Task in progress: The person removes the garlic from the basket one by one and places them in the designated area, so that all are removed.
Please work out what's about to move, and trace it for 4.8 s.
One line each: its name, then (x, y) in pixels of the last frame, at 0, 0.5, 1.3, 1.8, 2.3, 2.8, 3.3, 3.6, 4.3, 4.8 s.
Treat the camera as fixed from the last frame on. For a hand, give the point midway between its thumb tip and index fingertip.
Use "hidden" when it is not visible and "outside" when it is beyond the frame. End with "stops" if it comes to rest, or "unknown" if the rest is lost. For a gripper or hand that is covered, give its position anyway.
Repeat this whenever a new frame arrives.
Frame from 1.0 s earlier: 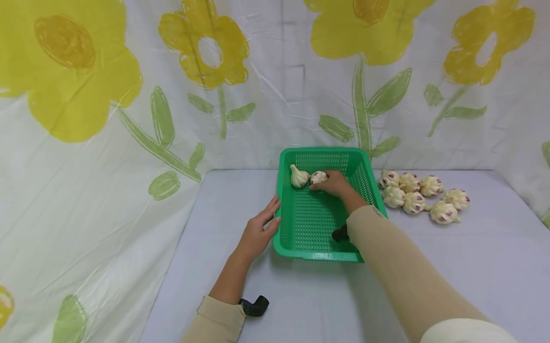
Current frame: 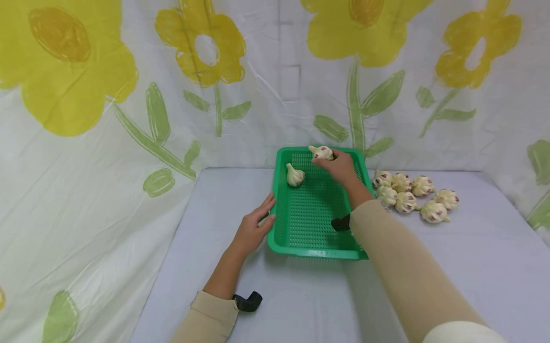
white garlic bulb with purple marks: (323, 153) (346, 129) (427, 148) (470, 175) (476, 200) (472, 211) (466, 214) stops
right hand: (316, 154) (336, 132) (417, 145) (456, 172) (462, 198) (461, 209) (457, 212) (457, 211) (458, 209) (443, 195)

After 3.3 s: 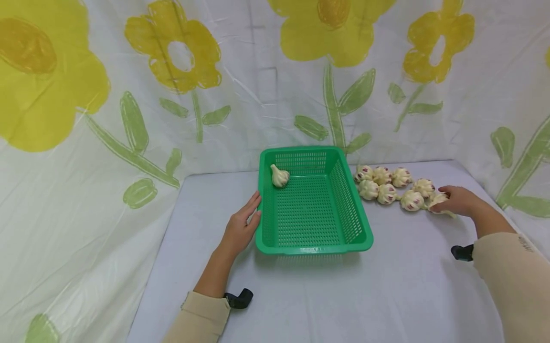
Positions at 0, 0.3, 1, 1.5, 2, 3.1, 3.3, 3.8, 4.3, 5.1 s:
right hand: (432, 200) (433, 200) (433, 198) (418, 185) (378, 175) (309, 167) (302, 170) (288, 177) (276, 184) (276, 183)

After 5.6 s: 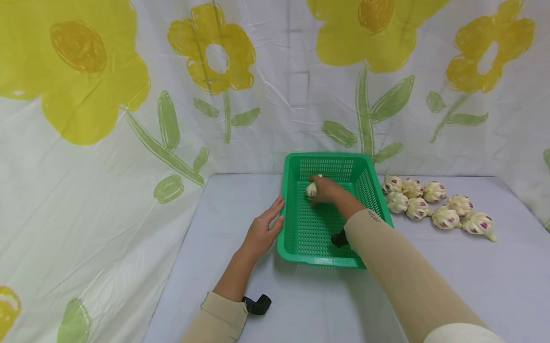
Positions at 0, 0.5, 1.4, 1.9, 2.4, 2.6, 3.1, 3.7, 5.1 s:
white garlic bulb: (312, 189) (308, 190) (311, 189) (311, 189) (311, 188) (312, 187) (311, 177) (326, 160) (426, 158)
right hand: (305, 191) (304, 189) (306, 189) (306, 192) (306, 191) (306, 188) (305, 176) (318, 158) (414, 156)

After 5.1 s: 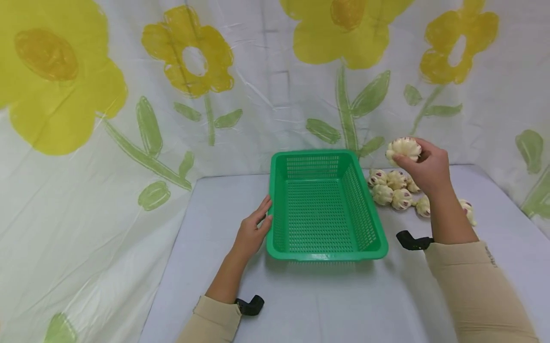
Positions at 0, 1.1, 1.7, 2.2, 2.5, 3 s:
white garlic bulb: (404, 151) (416, 199) (408, 206) (407, 211) stops
right hand: (393, 149) (410, 195) (402, 202) (400, 206) stops

